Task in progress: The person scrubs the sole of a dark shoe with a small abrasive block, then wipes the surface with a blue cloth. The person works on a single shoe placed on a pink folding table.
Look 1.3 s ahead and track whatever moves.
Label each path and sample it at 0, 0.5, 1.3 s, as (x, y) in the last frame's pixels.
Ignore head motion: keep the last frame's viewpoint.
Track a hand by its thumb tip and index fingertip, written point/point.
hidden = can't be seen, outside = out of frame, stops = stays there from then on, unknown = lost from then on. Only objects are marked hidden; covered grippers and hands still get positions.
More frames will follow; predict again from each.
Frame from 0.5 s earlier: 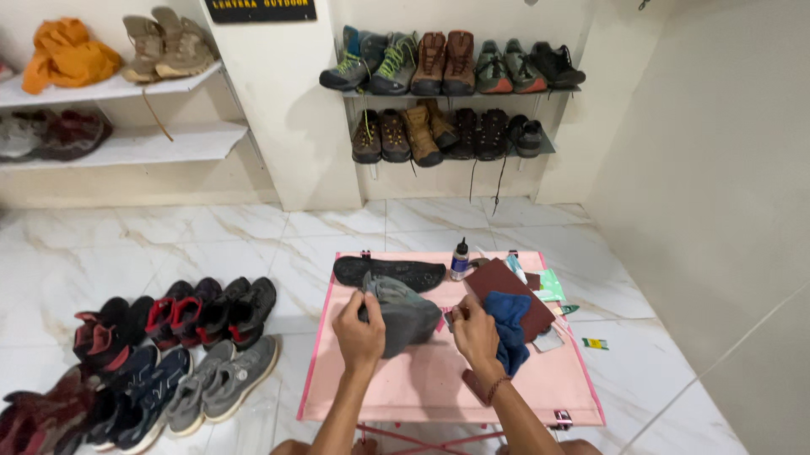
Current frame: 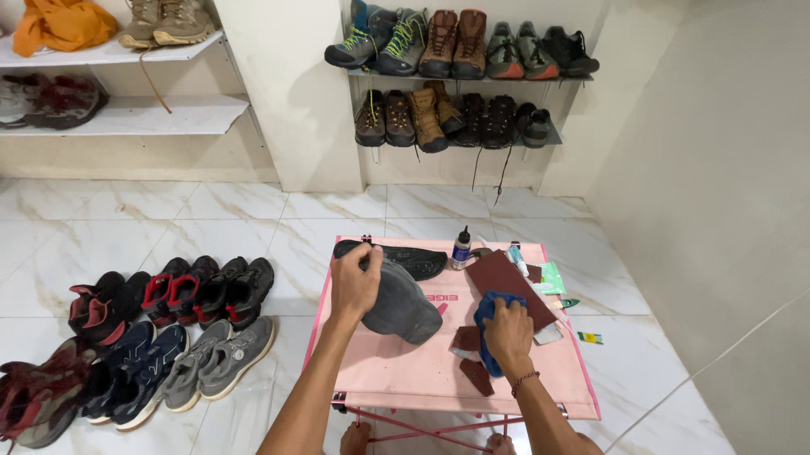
blue cloth: (491, 324) (420, 292) (424, 338)
left hand: (377, 250)/(377, 270) (403, 254)/(400, 270) (397, 239)/(402, 253)
right hand: (487, 320)/(497, 303) (425, 265)/(434, 267) (438, 335)/(445, 328)

